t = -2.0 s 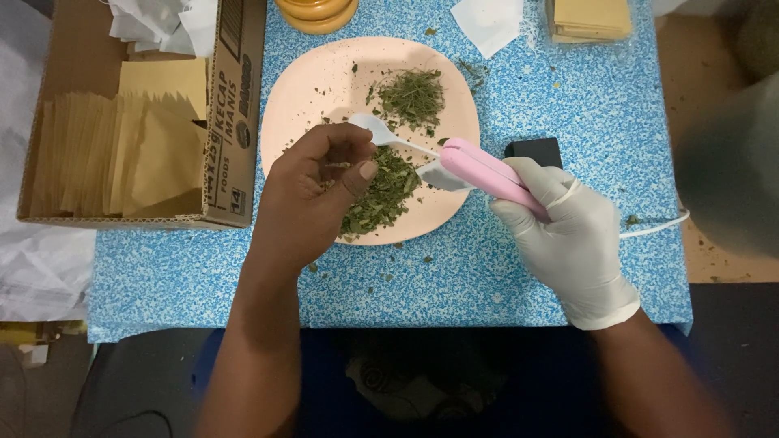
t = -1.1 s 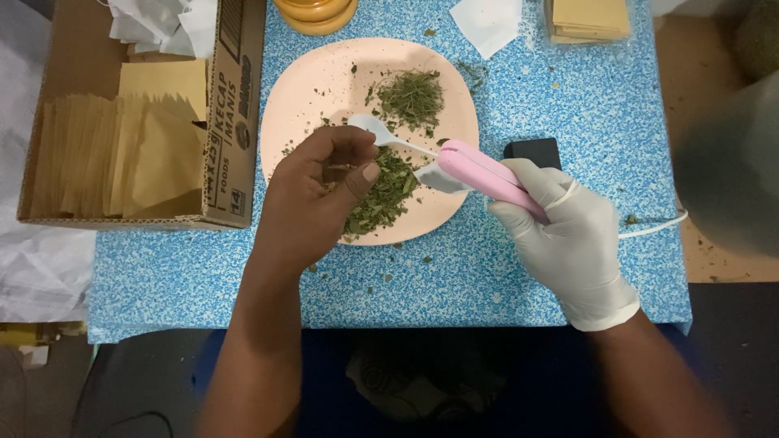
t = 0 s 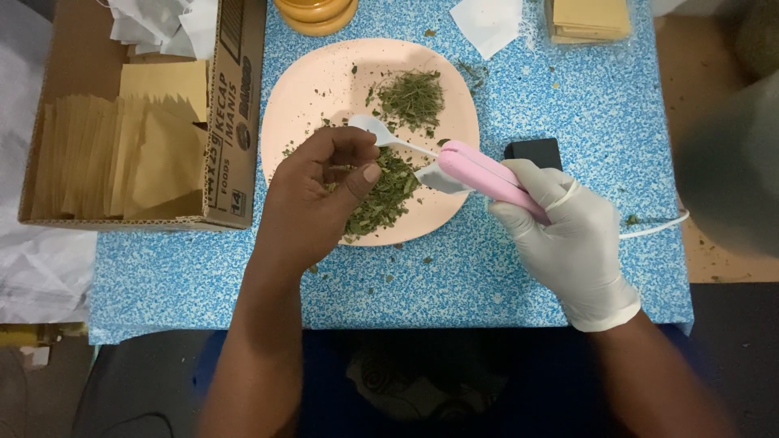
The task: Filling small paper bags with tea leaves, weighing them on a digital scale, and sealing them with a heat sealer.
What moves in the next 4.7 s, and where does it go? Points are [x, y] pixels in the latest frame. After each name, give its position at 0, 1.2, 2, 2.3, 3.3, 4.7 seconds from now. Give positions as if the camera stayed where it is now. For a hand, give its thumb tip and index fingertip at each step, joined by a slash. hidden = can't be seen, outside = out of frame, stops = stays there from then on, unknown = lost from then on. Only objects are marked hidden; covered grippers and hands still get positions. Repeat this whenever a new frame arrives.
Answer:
pink heat sealer: [499, 181] [499, 182] [492, 193] [483, 202] [574, 121] [595, 136]
filled white tea bag: [441, 178] [439, 178] [431, 187] [418, 197] [401, 186] [354, 235]
left hand: [374, 167]/[374, 144] [375, 171]/[375, 145] [400, 186]/[398, 148] [427, 216]/[427, 163] [395, 190]/[385, 191] [347, 238]/[347, 207]
right hand: [496, 198]/[497, 169] [496, 199]/[500, 168] [487, 206]/[488, 177] [480, 214]/[480, 185] [562, 147]/[557, 116] [617, 54]/[608, 28]

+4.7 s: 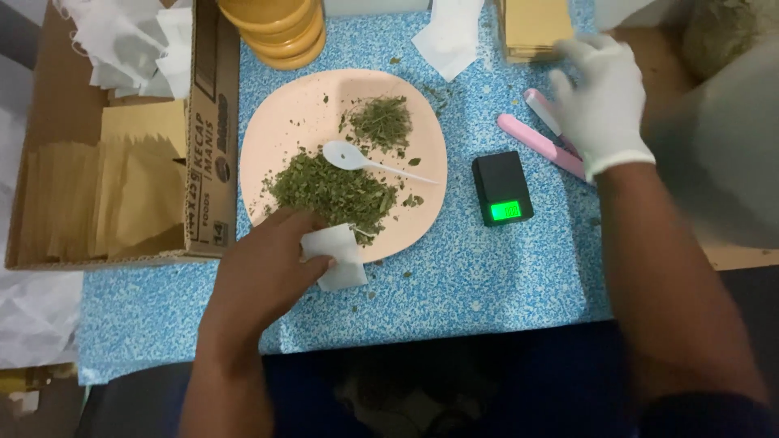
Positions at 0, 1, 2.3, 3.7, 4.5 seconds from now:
brown paper envelope: [537, 21] [537, 21] [313, 94] [296, 123] [291, 122]
left hand: [327, 260]/[326, 230] [328, 218]/[314, 185] [316, 147]/[289, 94] [313, 179]/[304, 135] [299, 171]/[297, 140]
right hand: [565, 72]/[555, 49] [592, 55]/[548, 28] [368, 126]/[349, 87] [328, 182]/[324, 153] [336, 165]/[325, 172]

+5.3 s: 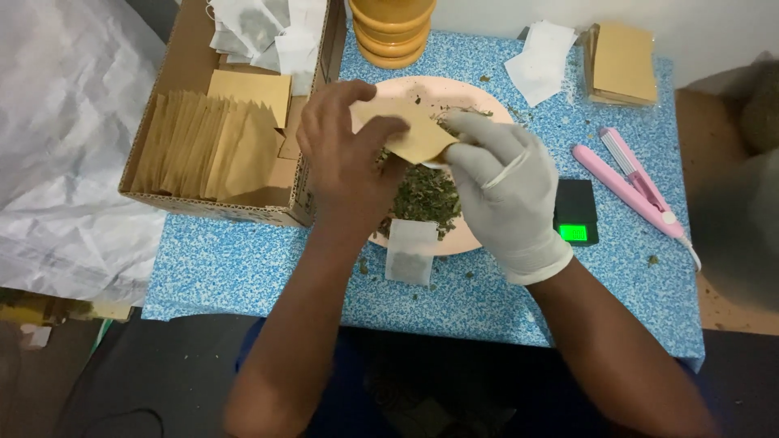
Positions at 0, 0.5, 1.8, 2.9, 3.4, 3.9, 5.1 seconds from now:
brown paper envelope: [408, 129] [427, 146] [441, 165] [441, 179] [424, 189] [420, 180] [441, 199]
left hand: [398, 141]/[400, 127] [402, 146]/[407, 136] [402, 177]/[438, 138] [412, 198]/[441, 127] [444, 217]/[460, 150] [437, 215]/[443, 147] [417, 225]/[449, 156]
right hand: [457, 142]/[451, 156] [457, 146]/[456, 153] [450, 167]/[455, 162] [479, 177]/[455, 109] [457, 181]/[438, 146] [465, 175]/[444, 190] [492, 209]/[516, 229]

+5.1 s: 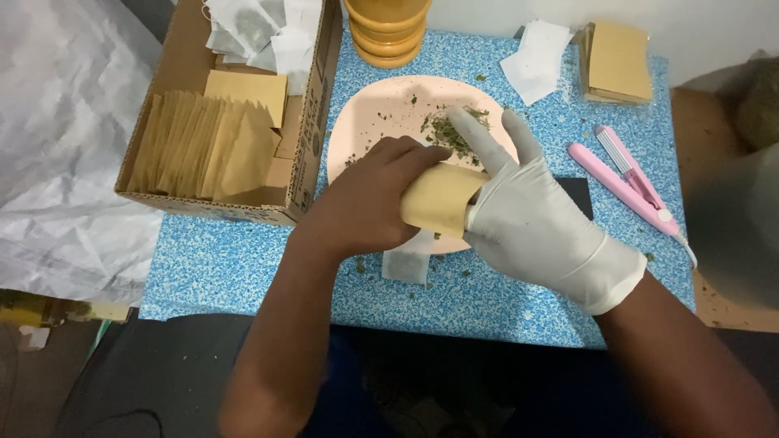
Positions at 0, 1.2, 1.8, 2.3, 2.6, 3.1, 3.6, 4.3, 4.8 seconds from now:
filled white tea bag: [407, 254] [407, 254] [407, 254] [408, 251] [447, 227] [545, 174] stops
brown paper envelope: [438, 198] [421, 190] [411, 177] [410, 176] [409, 170] [456, 186] [460, 187] [464, 184] [469, 188]
left hand: [414, 224]/[446, 155] [425, 222]/[445, 162] [419, 210]/[426, 141] [418, 210]/[425, 144] [419, 202]/[420, 137] [462, 209]/[461, 146] [476, 209]/[468, 147] [479, 215]/[473, 145] [478, 217]/[473, 149]
right hand: [489, 208]/[513, 228] [495, 201]/[464, 217] [424, 232]/[414, 209] [424, 231]/[415, 225] [467, 228]/[461, 209] [582, 179]/[593, 155] stops

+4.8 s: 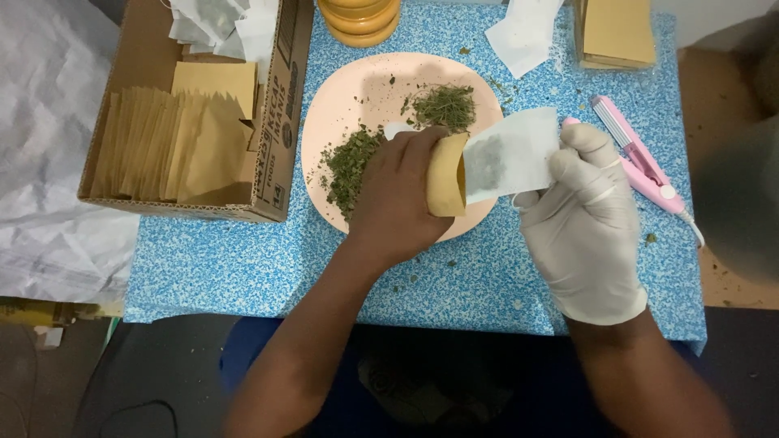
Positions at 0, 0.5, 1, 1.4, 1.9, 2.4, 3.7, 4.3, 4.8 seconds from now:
filled white tea bag: [510, 155] [508, 160] [494, 187] [508, 205] [517, 199] [513, 199] [503, 210] [503, 211] [494, 204]
brown paper envelope: [444, 175] [446, 177] [449, 179] [449, 183] [437, 180] [453, 195] stops
left hand: [456, 206]/[447, 133] [459, 204]/[447, 136] [454, 213]/[446, 138] [445, 212]/[441, 144] [430, 218]/[433, 142] [452, 223]/[452, 152] [444, 223]/[453, 153] stops
right hand: [555, 159]/[567, 131] [547, 155]/[539, 143] [524, 177]/[527, 121] [523, 174]/[516, 123] [521, 187]/[528, 131] [506, 182]/[517, 140] [505, 184]/[498, 156] [492, 191]/[493, 161] [491, 196]/[493, 159]

